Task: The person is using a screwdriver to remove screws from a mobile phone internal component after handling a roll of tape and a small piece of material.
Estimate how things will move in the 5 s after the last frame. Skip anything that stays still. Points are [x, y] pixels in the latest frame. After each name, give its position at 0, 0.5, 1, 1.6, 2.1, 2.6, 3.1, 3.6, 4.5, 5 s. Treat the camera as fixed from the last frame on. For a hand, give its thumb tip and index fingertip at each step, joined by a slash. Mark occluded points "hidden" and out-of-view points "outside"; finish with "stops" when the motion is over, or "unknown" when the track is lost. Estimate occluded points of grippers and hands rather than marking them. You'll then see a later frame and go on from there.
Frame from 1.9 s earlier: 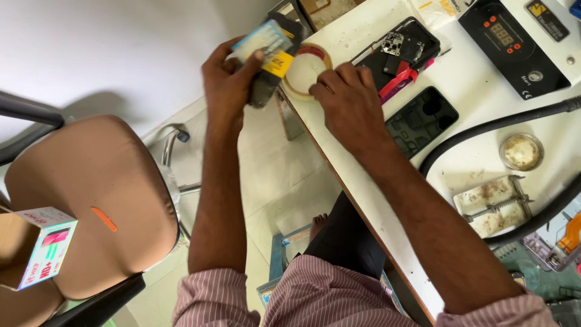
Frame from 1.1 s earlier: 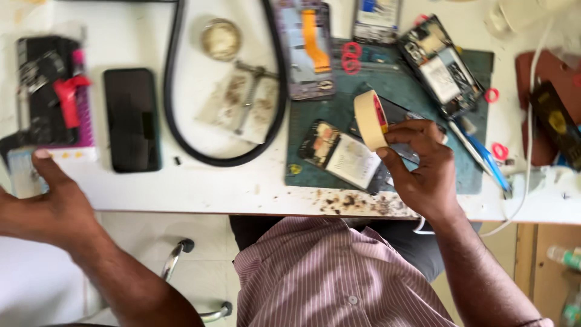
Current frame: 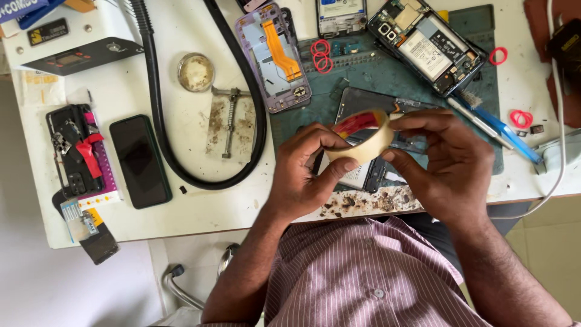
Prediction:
roll of masking tape: [360, 135] [395, 114] [382, 107] [375, 111] [373, 119] [377, 117] [366, 102] [371, 102] [224, 86] [224, 90]
small piece of masking tape: hidden hidden hidden hidden hidden hidden hidden hidden [400, 121] [376, 135]
left hand: [356, 163]/[345, 152] [393, 159]/[380, 144] [389, 152]/[384, 134] [391, 154]/[378, 140] [393, 161]/[381, 138] [386, 153]/[382, 136] [380, 141]/[377, 125] [376, 133]/[376, 128] [249, 95]/[224, 99] [362, 143]/[356, 125]
right hand: [384, 158]/[402, 123] [402, 157]/[439, 123] [408, 141]/[423, 120] [407, 137]/[404, 126] [401, 142]/[409, 132] [401, 136]/[414, 131] [395, 132]/[393, 120] [398, 134]/[398, 127] [418, 125]/[409, 119] [383, 141]/[380, 136]

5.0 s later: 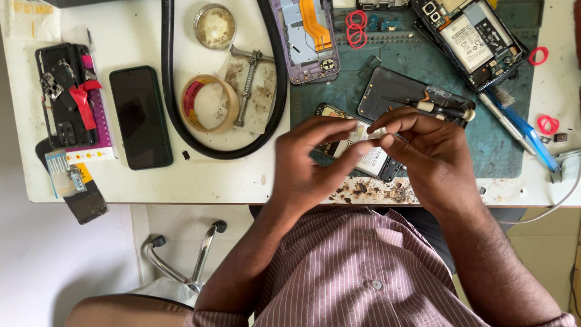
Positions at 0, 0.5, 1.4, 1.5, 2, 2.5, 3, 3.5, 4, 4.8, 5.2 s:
small piece of masking tape: [378, 134] [371, 138] [368, 148] [366, 149] [362, 146] [361, 149] [352, 166] [363, 151] [375, 145] [369, 153] [363, 151]
left hand: [363, 146]/[355, 126] [363, 143]/[360, 137] [355, 149]/[347, 121] [355, 149]/[345, 127] [354, 146]/[335, 136] [353, 156]/[337, 138] [343, 164]/[324, 149] [356, 160]/[340, 132] [367, 152]/[360, 119] [363, 155]/[344, 139] [358, 151]/[339, 138]
right hand: [385, 139]/[382, 135] [377, 140]/[382, 127] [381, 151]/[375, 151] [375, 152]/[372, 154] [368, 151]/[367, 151] [371, 152]/[369, 148] [363, 163]/[371, 143] [373, 153]/[385, 135] [381, 155]/[380, 141] [377, 157]/[375, 151] [374, 157]/[371, 148]

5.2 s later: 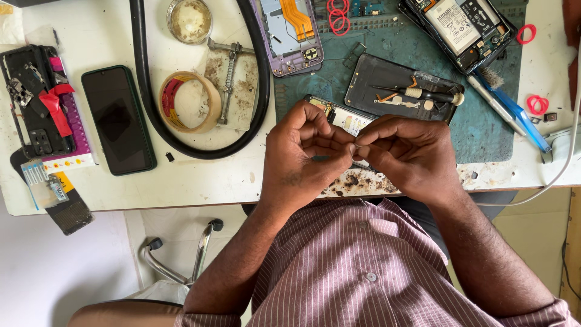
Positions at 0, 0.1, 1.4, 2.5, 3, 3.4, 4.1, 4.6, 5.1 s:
small piece of masking tape: [354, 145] [354, 146] [350, 150] [342, 151] [345, 158] [343, 154] [343, 148] stops
left hand: [349, 146]/[328, 133] [347, 146]/[327, 134] [343, 152]/[320, 140] [338, 155]/[314, 137] [332, 159]/[305, 143] [334, 159]/[304, 146] [334, 152]/[304, 153] [332, 149]/[309, 150] [339, 154]/[317, 143]
right hand: [366, 151]/[362, 141] [367, 152]/[362, 140] [361, 152]/[357, 146] [350, 156]/[350, 146] [351, 161]/[353, 157] [357, 159]/[352, 156] [352, 150]/[352, 141] [350, 153]/[349, 137] [355, 151]/[354, 145]

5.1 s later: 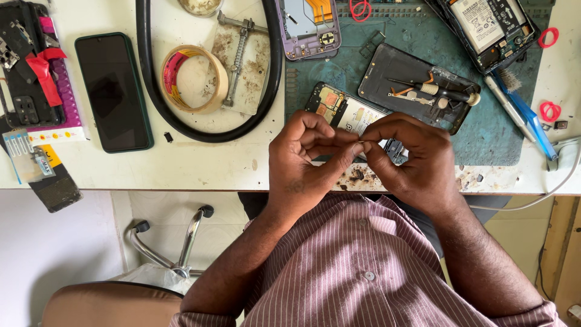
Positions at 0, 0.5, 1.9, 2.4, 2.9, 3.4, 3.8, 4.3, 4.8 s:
small piece of masking tape: [360, 142] [351, 145] [328, 132] hidden hidden hidden hidden hidden hidden
left hand: [353, 147]/[331, 134] [344, 143]/[324, 126] [319, 144]/[322, 132] [305, 136]/[309, 127] [314, 146]/[320, 130] [315, 140]/[305, 136] [299, 134]/[314, 130] [291, 128]/[311, 122] [308, 136]/[316, 114]
right hand: [369, 146]/[368, 139] [360, 147]/[359, 140] [354, 149]/[334, 130] [350, 153]/[327, 131] [351, 155]/[328, 129] [349, 160]/[343, 142] [346, 156]/[334, 134] [349, 157]/[329, 130] [408, 118]/[402, 100]

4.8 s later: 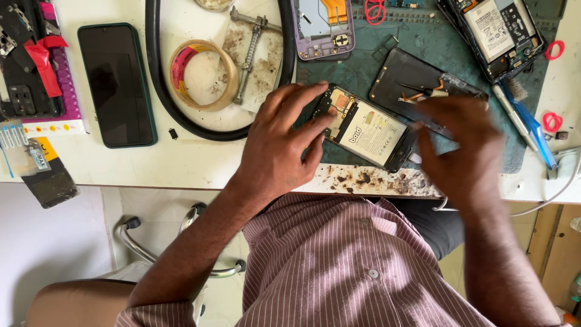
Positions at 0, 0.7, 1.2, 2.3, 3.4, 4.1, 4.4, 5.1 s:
small metal bracket: [419, 103] [415, 106] [391, 108] [356, 111] [356, 113] [352, 114] stops
left hand: [319, 138]/[329, 116] [320, 123]/[349, 84] [350, 113]/[361, 99] [334, 119]/[348, 116] [340, 118]/[342, 115] [308, 114]/[309, 104] stops
right hand: [420, 125]/[416, 107] [429, 112]/[433, 104] [409, 113]/[405, 110] [378, 111]/[380, 98] [369, 115]/[372, 88] [371, 104]/[382, 88] stops

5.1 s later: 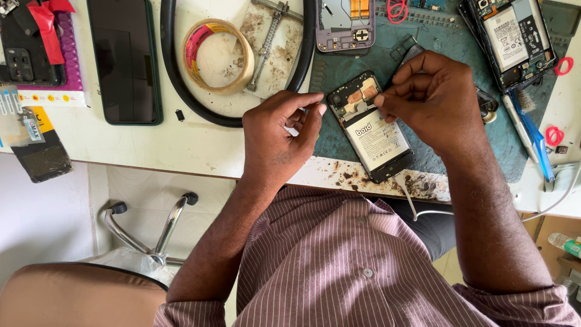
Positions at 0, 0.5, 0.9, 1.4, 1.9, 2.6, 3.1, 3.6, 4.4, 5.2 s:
small metal bracket: [360, 109] [360, 109] [360, 108] [364, 107] [364, 107] [368, 107] [374, 107] hidden hidden hidden
small screwdriver with cream-taped handle: [487, 114] [487, 114] [487, 114] [487, 114] [487, 114] [487, 114] [487, 114] [487, 114] [543, 111] [490, 111]
left hand: [322, 109]/[321, 95] [325, 111]/[328, 98] [344, 120]/[345, 116] [348, 116]/[350, 110] [341, 120]/[354, 111] [346, 121]/[345, 115] [346, 121]/[340, 122] [355, 125]/[353, 121] [354, 118]/[360, 117] [348, 117]/[350, 122]
right hand: [381, 99]/[395, 84] [380, 97]/[392, 85] [375, 98]/[393, 95] [376, 96]/[390, 95] [380, 95]/[390, 90] [402, 125]/[383, 100] [423, 109]/[399, 91] [416, 127]/[389, 102] [506, 112]/[529, 107] [471, 111]/[482, 106]

